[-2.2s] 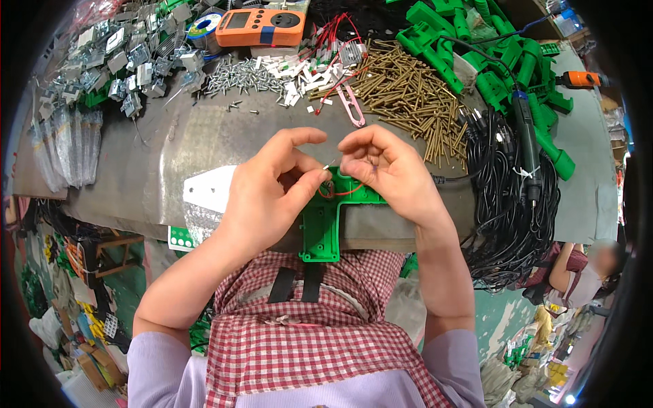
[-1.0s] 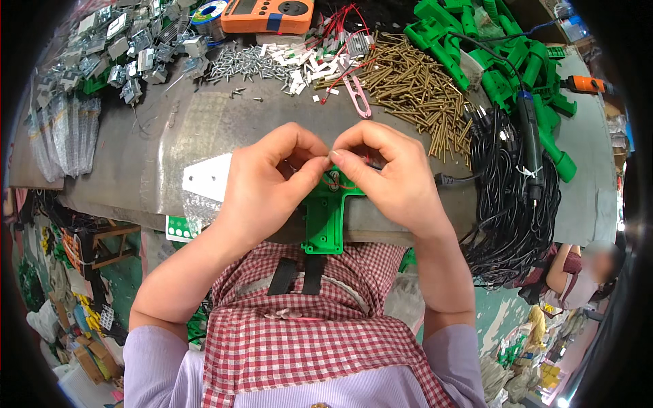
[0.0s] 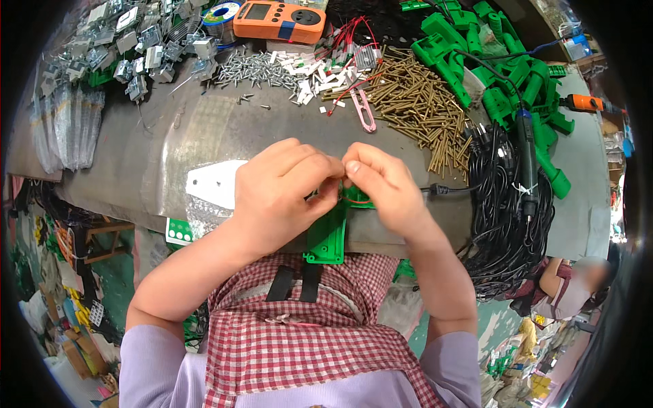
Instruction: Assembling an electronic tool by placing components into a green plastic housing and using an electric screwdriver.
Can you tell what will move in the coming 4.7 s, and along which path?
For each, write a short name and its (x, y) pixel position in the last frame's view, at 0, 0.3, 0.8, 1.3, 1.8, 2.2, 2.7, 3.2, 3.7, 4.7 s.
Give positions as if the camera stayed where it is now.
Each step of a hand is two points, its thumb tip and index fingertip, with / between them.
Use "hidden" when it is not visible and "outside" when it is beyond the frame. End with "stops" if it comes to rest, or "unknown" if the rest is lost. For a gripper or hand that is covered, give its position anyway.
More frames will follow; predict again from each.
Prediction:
bubble-wrapped metal heating plate: (220, 188) (220, 188) (239, 188) (293, 173) (293, 173) (293, 173) (277, 207) (271, 214) (268, 200) (271, 204)
thin red wire: (355, 202) (351, 199) (364, 164) (340, 191) (330, 199) (327, 197) (328, 201) stops
thin blue wire: (370, 189) (368, 191) (390, 177) (373, 172) (354, 168) hidden hidden hidden hidden hidden
left hand: (327, 175)/(329, 168) (319, 173)/(319, 165) (349, 212)/(345, 197) (326, 184)/(332, 176) (330, 171)/(331, 160) (335, 163)/(336, 153) (333, 165)/(359, 155) (334, 151)/(344, 145) (348, 164)/(333, 153) (337, 146)/(338, 137)
right hand: (341, 180)/(346, 170) (349, 167)/(351, 153) (387, 151)/(382, 147) (354, 198)/(352, 185) (364, 174)/(361, 165) (348, 175)/(346, 169) (349, 180)/(342, 172) (360, 172)/(369, 172) (356, 172)/(363, 165) (354, 173)/(358, 168)

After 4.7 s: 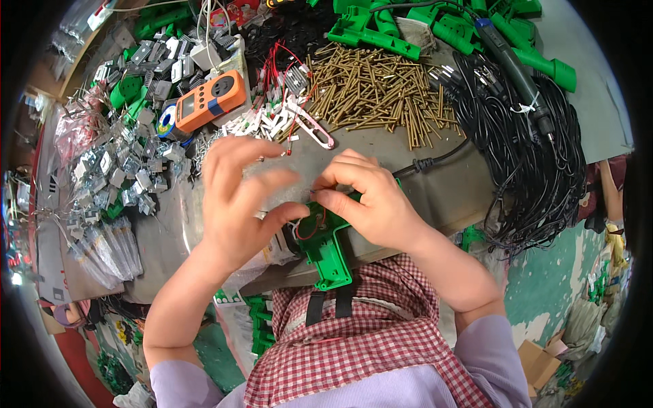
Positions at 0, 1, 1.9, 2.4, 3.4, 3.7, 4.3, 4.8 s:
bubble-wrapped metal heating plate: (260, 260) (253, 250) (253, 250) (253, 250) (260, 257) (261, 265) (257, 226) (220, 237)
thin red wire: (309, 236) (306, 239) (303, 237) (304, 238) (303, 235) (303, 235) (314, 216) (321, 208)
short white insulating sleeve: hidden hidden (288, 181) (292, 183) (323, 193) (322, 195) (330, 185) (330, 176)
left hand: (289, 189)/(282, 182) (258, 146)/(259, 137) (287, 188)/(282, 177) (292, 190)/(288, 173) (309, 195)/(310, 183) (310, 183)/(306, 183) (273, 258)/(244, 182) (301, 200)/(294, 184)
right hand: (319, 202)/(322, 194) (319, 205)/(325, 200) (316, 197)/(324, 193) (314, 197)/(321, 192) (330, 205)/(339, 198) (325, 209)/(337, 201) (321, 203)/(323, 182) (319, 194)/(316, 179)

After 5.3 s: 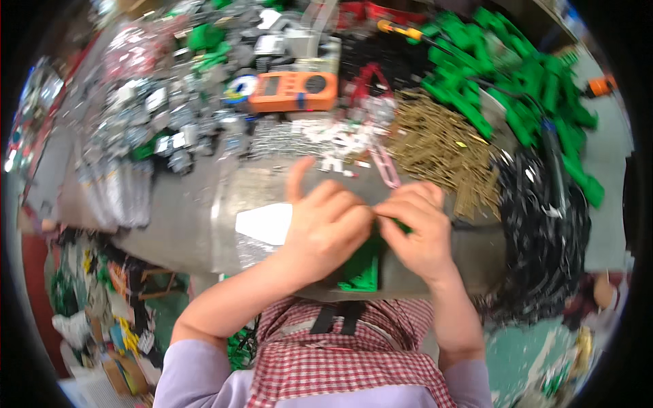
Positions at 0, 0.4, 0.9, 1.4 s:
thin white tube: hidden (223, 163) (224, 136) hidden
left hand: (363, 220)/(362, 218) (192, 195)/(192, 187) (230, 139)/(226, 132) (259, 75)/(263, 68)
right hand: (382, 216)/(381, 212) (432, 212)/(440, 178) (439, 214)/(435, 201) (355, 182)/(346, 168)

